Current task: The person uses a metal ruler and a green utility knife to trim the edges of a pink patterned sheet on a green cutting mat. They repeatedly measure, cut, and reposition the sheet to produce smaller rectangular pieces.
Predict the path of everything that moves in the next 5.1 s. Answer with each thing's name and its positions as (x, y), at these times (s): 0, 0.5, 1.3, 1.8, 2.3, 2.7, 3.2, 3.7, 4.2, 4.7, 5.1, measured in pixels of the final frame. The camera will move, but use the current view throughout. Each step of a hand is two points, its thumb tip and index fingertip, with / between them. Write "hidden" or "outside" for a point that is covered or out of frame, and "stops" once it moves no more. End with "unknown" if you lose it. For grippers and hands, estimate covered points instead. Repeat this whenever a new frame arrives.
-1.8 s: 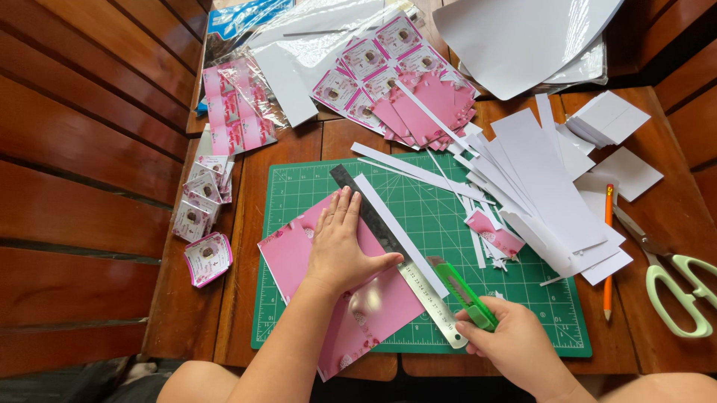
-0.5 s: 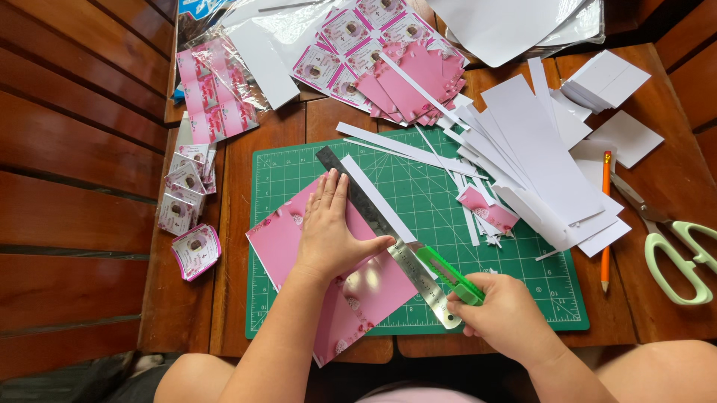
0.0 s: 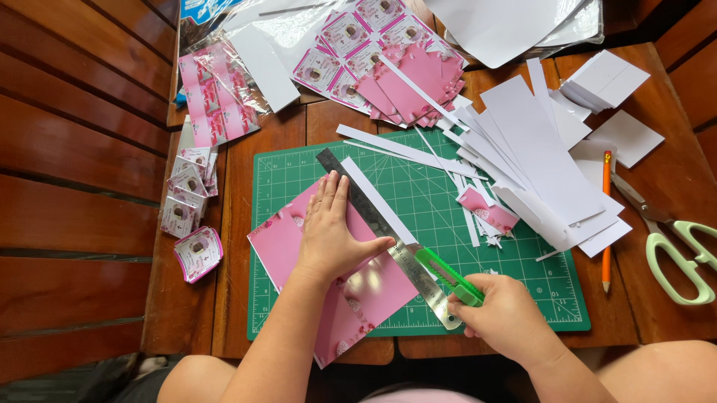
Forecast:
green utility knife: (449, 276) (449, 277) (450, 277) (452, 275) (450, 276) (451, 276) (449, 276) (403, 195) (356, 173) (347, 174) (378, 214)
left hand: (393, 241)/(343, 175) (393, 241)/(343, 175) (392, 241)/(343, 176) (393, 240)/(344, 176) (393, 241)/(344, 177) (393, 241)/(343, 176) (405, 262)/(345, 180) (410, 268)/(346, 183) (406, 268)/(346, 182) (404, 271)/(349, 184) (388, 256)/(346, 183)
right hand: (450, 302)/(452, 311) (449, 302)/(454, 313) (450, 304)/(452, 311) (446, 305)/(448, 305) (450, 306)/(449, 310) (449, 305)/(450, 309) (449, 302)/(451, 311) (416, 220)/(405, 198) (367, 188)/(358, 165) (359, 181)/(348, 169) (390, 218)/(375, 203)

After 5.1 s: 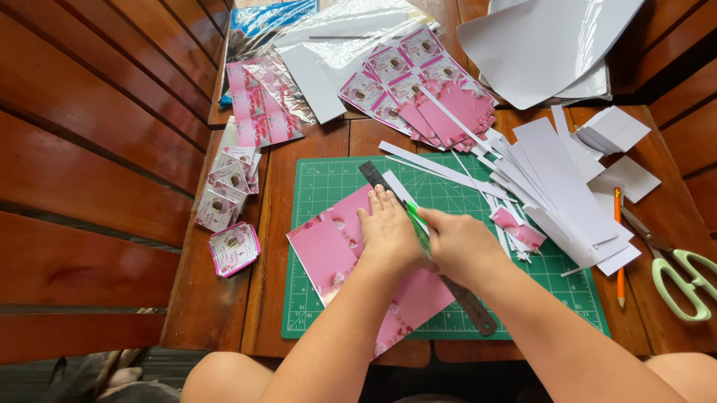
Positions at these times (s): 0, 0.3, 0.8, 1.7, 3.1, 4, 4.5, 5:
pink patterned sheet: (371, 269) (371, 270) (370, 272) (370, 270) (368, 274) (338, 265) (357, 263) (382, 263)
metal ruler: (428, 250) (425, 244) (427, 246) (426, 241) (417, 234) (529, 163) (418, 246) (419, 250)
green utility knife: (420, 223) (462, 279) (527, 295) (462, 251) (462, 263) (555, 245) (469, 284) (464, 278)
white paper strip: hidden hidden (430, 229) (419, 222) (552, 159) stops
left hand: (425, 264)/(389, 193) (447, 276)/(387, 191) (446, 276)/(386, 191) (446, 271)/(388, 192) (378, 230)/(343, 195) (325, 314)/(327, 308) (369, 319)/(378, 310) (389, 233)/(376, 212)
right hand: (435, 226)/(416, 213) (485, 293)/(466, 271) (550, 316)/(537, 273) (456, 280)/(460, 284) (475, 307)/(474, 287) (528, 270)/(533, 246) (462, 312)/(452, 295) (459, 305)/(449, 290)

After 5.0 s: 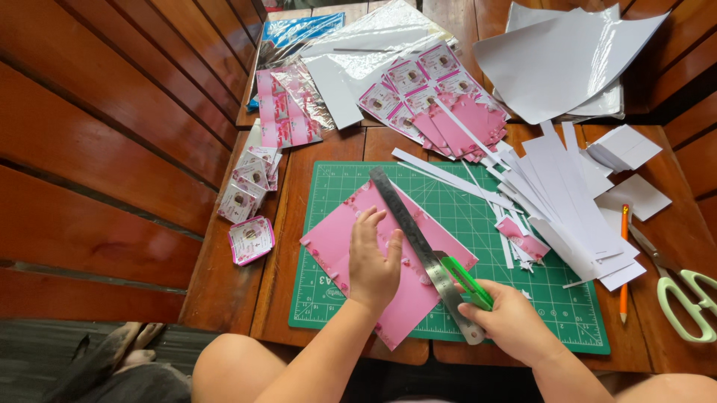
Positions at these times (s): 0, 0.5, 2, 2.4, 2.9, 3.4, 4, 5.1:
green utility knife: (467, 281) (470, 275) (490, 279) (491, 278) (493, 278) (489, 279) stops
left hand: (397, 232)/(385, 212) (408, 238)/(382, 207) (423, 237)/(380, 189) (424, 236)/(381, 189) (425, 236)/(382, 188) (430, 243)/(381, 187) stops
right hand: (461, 306)/(452, 292) (464, 299)/(453, 284) (484, 303)/(475, 293) (484, 301)/(475, 293) (485, 301)/(479, 295) stops

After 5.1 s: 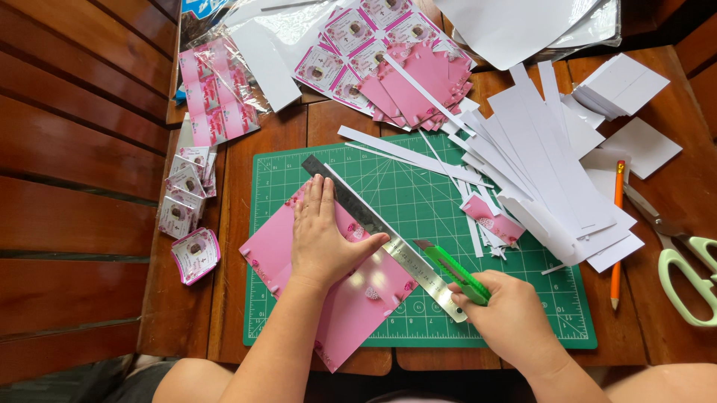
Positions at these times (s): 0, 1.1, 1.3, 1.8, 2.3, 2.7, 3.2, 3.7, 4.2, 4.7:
green utility knife: (456, 272) (456, 271) (456, 271) (457, 272) (457, 272) (455, 273) (454, 272) (449, 275) (470, 264) (357, 177)
left hand: (386, 236)/(326, 178) (387, 236)/(326, 177) (386, 235)/(326, 177) (386, 235)/(327, 178) (387, 236)/(327, 178) (386, 235)/(327, 178) (388, 234)/(329, 181) (401, 251)/(328, 182) (403, 253)/(328, 179) (402, 261)/(330, 185)
right hand: (455, 296)/(450, 294) (455, 295)/(451, 294) (454, 295)/(452, 295) (454, 294)/(452, 294) (454, 293)/(459, 303) (454, 294)/(456, 302) (455, 295)/(453, 297) (452, 295)/(453, 299) (458, 286)/(458, 276) (369, 192)/(358, 168)

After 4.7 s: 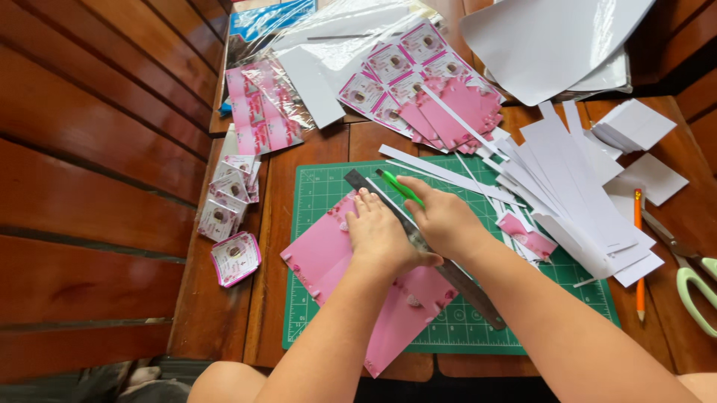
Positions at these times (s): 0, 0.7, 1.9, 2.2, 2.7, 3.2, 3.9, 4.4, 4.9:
green utility knife: (401, 188) (375, 186) (492, 301) (517, 272) (483, 265) (502, 269) (461, 227) (458, 261) (492, 265)
thin white paper strip: hidden hidden hidden (418, 230) (418, 230) (421, 211) (419, 169) stops
left hand: (442, 268)/(372, 196) (430, 259)/(374, 194) (443, 262)/(369, 191) (442, 262)/(370, 191) (441, 261)/(368, 193) (437, 258)/(367, 193) (361, 246)/(314, 214) (346, 249)/(302, 215) (344, 246)/(305, 215)
right hand: (413, 203)/(400, 180) (388, 196)/(376, 180) (529, 324)/(502, 291) (532, 289)/(520, 255) (505, 272)/(495, 264) (505, 262)/(491, 255) (452, 263)/(477, 248) (466, 304)/(479, 264) (483, 297)/(512, 260)

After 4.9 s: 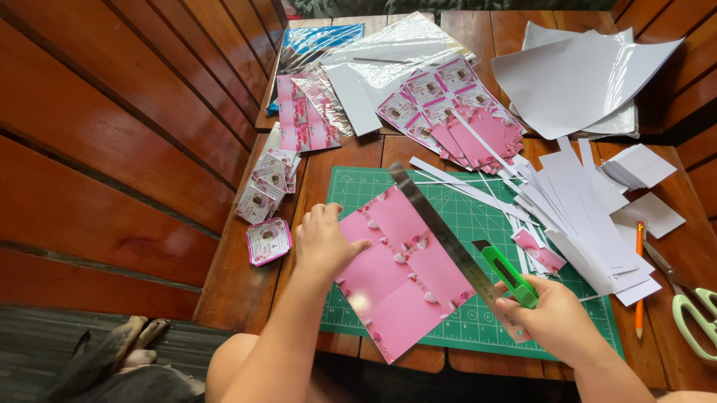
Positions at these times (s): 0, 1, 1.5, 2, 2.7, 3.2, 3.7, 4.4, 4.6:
metal ruler: (456, 249) (400, 270) (402, 271) stops
green utility knife: (507, 274) (454, 292) (454, 295) (452, 295) (453, 359) (453, 364) (450, 367) stops
left hand: (372, 243)/(339, 211) (406, 269)/(360, 219) (406, 267)/(363, 218) (405, 267)/(364, 219) (412, 287)/(362, 218) stops
right hand: (499, 301)/(526, 274) (448, 320)/(437, 304) (449, 321)/(437, 304) (449, 320)/(437, 305) (464, 373)/(460, 340) (469, 378)/(463, 342) stops

